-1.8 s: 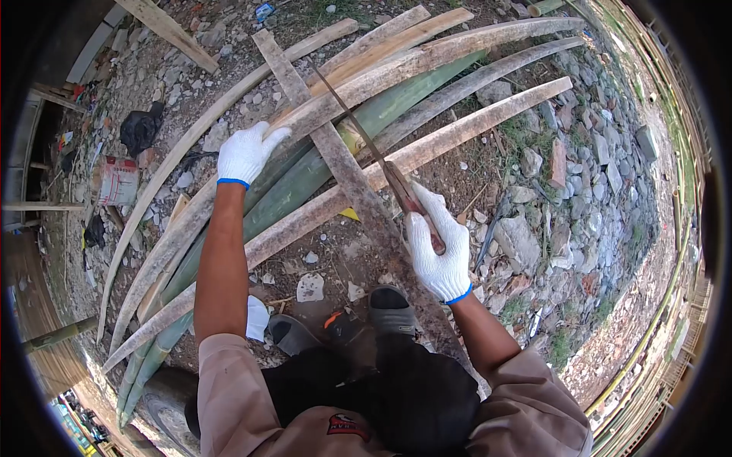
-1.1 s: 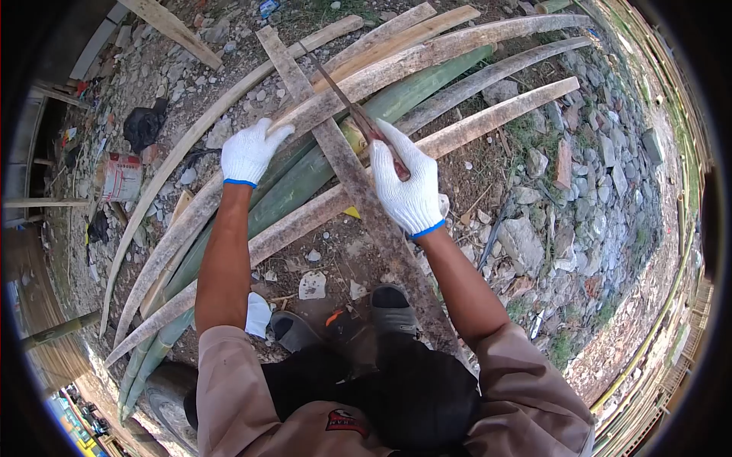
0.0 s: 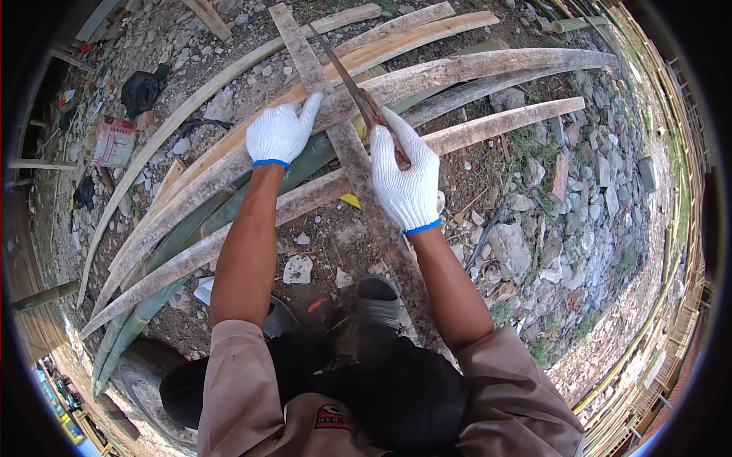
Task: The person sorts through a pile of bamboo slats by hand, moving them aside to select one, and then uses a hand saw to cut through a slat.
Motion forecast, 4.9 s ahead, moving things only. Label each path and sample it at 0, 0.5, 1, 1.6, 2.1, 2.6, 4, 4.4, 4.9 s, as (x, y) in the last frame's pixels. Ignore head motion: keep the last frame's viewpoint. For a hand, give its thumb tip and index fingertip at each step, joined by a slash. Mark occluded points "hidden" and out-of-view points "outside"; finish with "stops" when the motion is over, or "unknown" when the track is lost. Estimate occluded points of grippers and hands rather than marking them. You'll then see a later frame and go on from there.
hand saw with reddish-brown handle: (357, 94) (357, 95) (366, 116) (351, 91) (355, 97) (352, 97) (374, 138) (381, 153) (383, 154)
left hand: (320, 99)/(297, 122) (319, 99)/(295, 119) (317, 96)/(297, 121) (318, 98)/(296, 117) (316, 94)/(296, 122) (316, 96)/(295, 120) (314, 95)/(295, 117) (320, 125)/(296, 104) (326, 132)/(294, 108)
right hand: (384, 142)/(389, 123) (382, 139)/(386, 120) (393, 163)/(396, 144) (374, 131)/(380, 116) (379, 136)/(383, 121) (378, 135)/(383, 119) (397, 189)/(406, 163) (406, 211)/(418, 181) (403, 206)/(414, 177)

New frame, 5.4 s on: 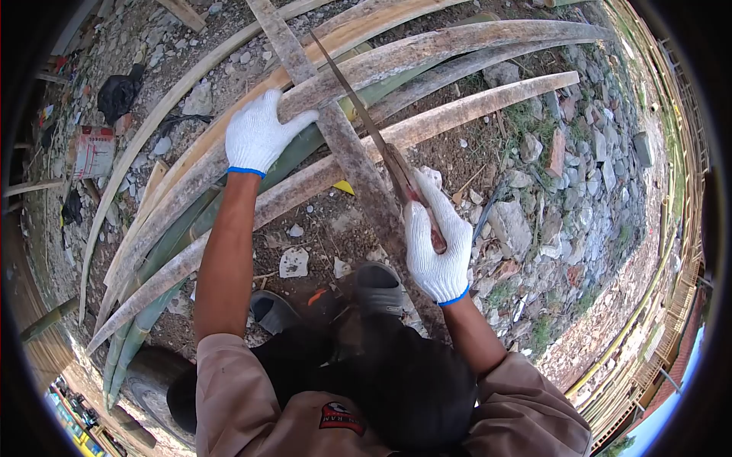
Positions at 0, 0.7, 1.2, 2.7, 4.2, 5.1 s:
hand saw with reddish-brown handle: (380, 142) (336, 68) (336, 68) (367, 127) (379, 142) (359, 88)
left hand: (312, 115)/(274, 96) (315, 116)/(275, 99) (315, 115)/(276, 100) (316, 116)/(276, 103) (292, 124)/(277, 95) (289, 123)/(277, 96)
right hand: (405, 199)/(416, 164) (360, 113)/(367, 95) (362, 115)/(368, 94) (386, 176)/(399, 141) (396, 215)/(414, 171) (370, 152)/(385, 117)

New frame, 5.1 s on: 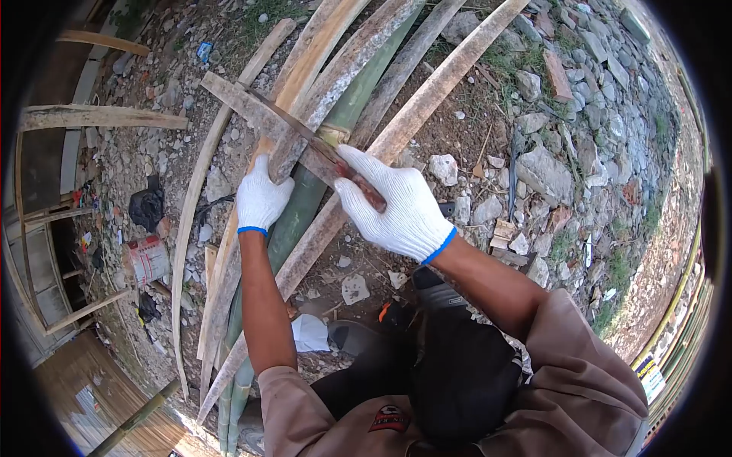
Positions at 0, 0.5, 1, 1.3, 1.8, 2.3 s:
hand saw with reddish-brown handle: (309, 138) (301, 134) (292, 128) (325, 153) (347, 171) (353, 177)
right hand: (346, 187)/(346, 149) (335, 182)/(336, 146) (326, 172)/(328, 137) (366, 207)/(365, 167) (390, 227)/(389, 183) (394, 223)/(391, 178)

